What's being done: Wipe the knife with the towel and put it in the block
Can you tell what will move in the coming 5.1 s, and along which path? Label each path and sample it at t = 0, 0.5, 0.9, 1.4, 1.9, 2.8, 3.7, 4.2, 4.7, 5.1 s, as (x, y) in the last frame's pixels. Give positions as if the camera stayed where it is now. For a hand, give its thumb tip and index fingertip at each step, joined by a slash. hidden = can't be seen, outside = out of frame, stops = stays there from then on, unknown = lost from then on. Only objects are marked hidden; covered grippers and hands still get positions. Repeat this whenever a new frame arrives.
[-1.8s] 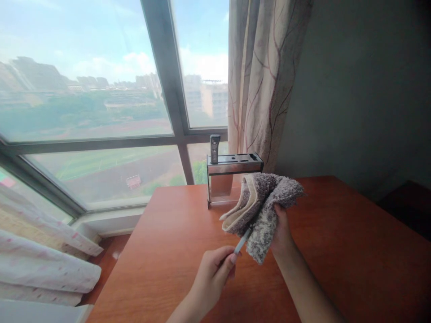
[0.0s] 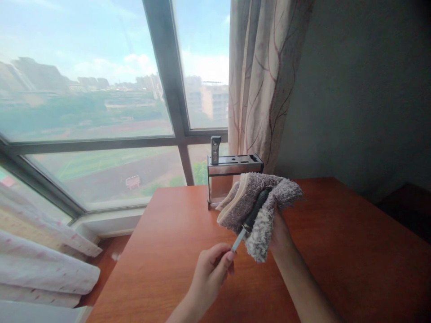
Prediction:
fluffy gray-purple towel: hidden (260, 208) (261, 210) (261, 209) (262, 209) (268, 210) (272, 201) (266, 205) (248, 209) (251, 209)
left hand: (233, 253)/(234, 263) (233, 250)/(238, 261) (233, 250)/(238, 265) (233, 250)/(238, 262) (236, 255)/(234, 262) (233, 254)/(240, 261) (233, 252)/(234, 270) (236, 251)/(243, 261) (232, 246)/(234, 261) (233, 248)/(229, 258)

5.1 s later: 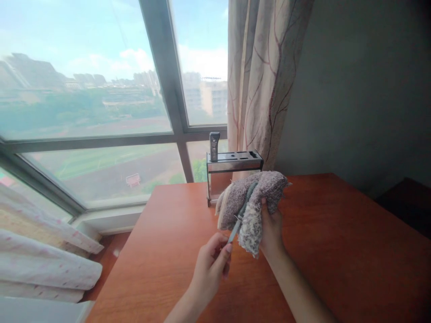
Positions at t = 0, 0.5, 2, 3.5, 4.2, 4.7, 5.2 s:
black-handled honing steel: (236, 227) (237, 232) (236, 233) (237, 236) (239, 239) (235, 234) (237, 236)
left hand: (232, 244)/(229, 253) (231, 244)/(234, 257) (231, 246)/(233, 252) (232, 244)/(234, 255) (233, 247)/(239, 261) (233, 245)/(229, 254) (231, 245)/(234, 260)

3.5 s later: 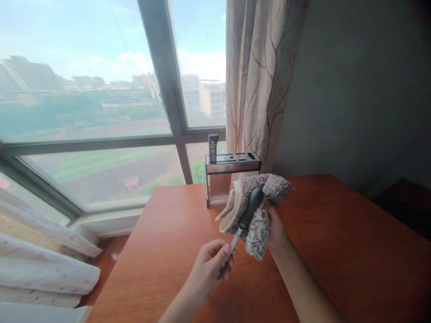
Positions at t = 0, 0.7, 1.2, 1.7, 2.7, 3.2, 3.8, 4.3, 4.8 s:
black-handled honing steel: (236, 237) (238, 240) (234, 235) (236, 237) (237, 236) (234, 236) (225, 230) (221, 223) (217, 219)
fluffy gray-purple towel: hidden hidden (244, 211) (251, 210) (254, 211) (253, 210) (254, 209) stops
left hand: (232, 245)/(233, 256) (232, 247)/(238, 262) (232, 246)/(228, 255) (230, 246)/(233, 260) (230, 247)/(234, 259) (228, 244)/(235, 257) (225, 241)/(224, 243) (219, 237)/(220, 235) (216, 235)/(213, 231)

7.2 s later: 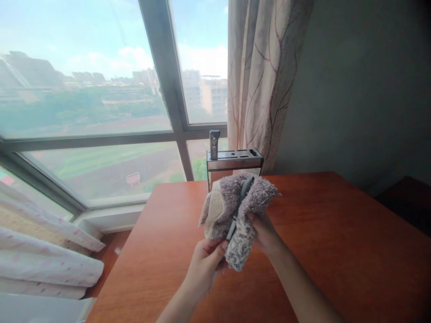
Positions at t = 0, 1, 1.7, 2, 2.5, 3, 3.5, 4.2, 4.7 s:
black-handled honing steel: (232, 231) (238, 236) (242, 234) (245, 231) (237, 228) (238, 226) (232, 221) (227, 215) (233, 215)
fluffy gray-purple towel: (237, 213) (243, 215) (250, 215) (249, 213) (247, 210) (247, 209) (243, 208) (245, 209) (247, 209)
left hand: (230, 243)/(233, 250) (234, 247)/(237, 259) (234, 247)/(243, 261) (237, 248)/(240, 266) (236, 244)/(235, 247) (236, 243)/(239, 250) (227, 240)/(230, 243) (225, 238)/(228, 236) (229, 240)/(235, 240)
right hand: (247, 214)/(242, 205) (251, 214)/(245, 204) (258, 211)/(251, 201) unknown

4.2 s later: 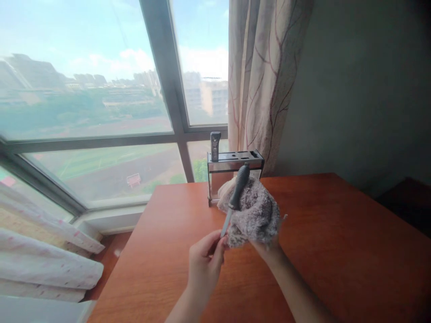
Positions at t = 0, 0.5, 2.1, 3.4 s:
black-handled honing steel: (228, 217) (234, 217) (230, 229) (236, 226)
fluffy gray-purple towel: (246, 211) (248, 211) hidden (258, 203)
left hand: (226, 240)/(229, 237) (230, 242)/(236, 242) (224, 240)/(230, 255) (228, 241)/(228, 252)

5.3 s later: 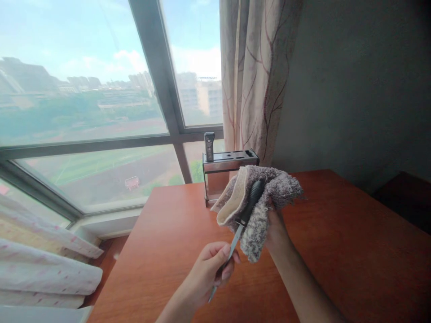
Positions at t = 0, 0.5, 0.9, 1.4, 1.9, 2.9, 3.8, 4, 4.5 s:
black-handled honing steel: (238, 234) (219, 214) (229, 207) (229, 207) (245, 188) (218, 103) (226, 109) (226, 110) (229, 138)
fluffy gray-purple towel: (255, 203) (242, 208) (228, 221) (232, 229) (240, 223) (244, 240) stops
left hand: (230, 245)/(237, 262) (216, 232)/(222, 238) (227, 250)/(237, 238) (235, 179)/(234, 170) (256, 152)/(252, 156) (210, 31)/(210, 46) (223, 58)/(228, 58) (225, 59)/(229, 60) (233, 104)/(232, 100)
right hand: (267, 197)/(254, 190) (253, 201)/(247, 198) (227, 217)/(227, 210) (232, 219)/(230, 210) (243, 212)/(240, 205) (246, 227)/(242, 219) (245, 228)/(242, 221) stops

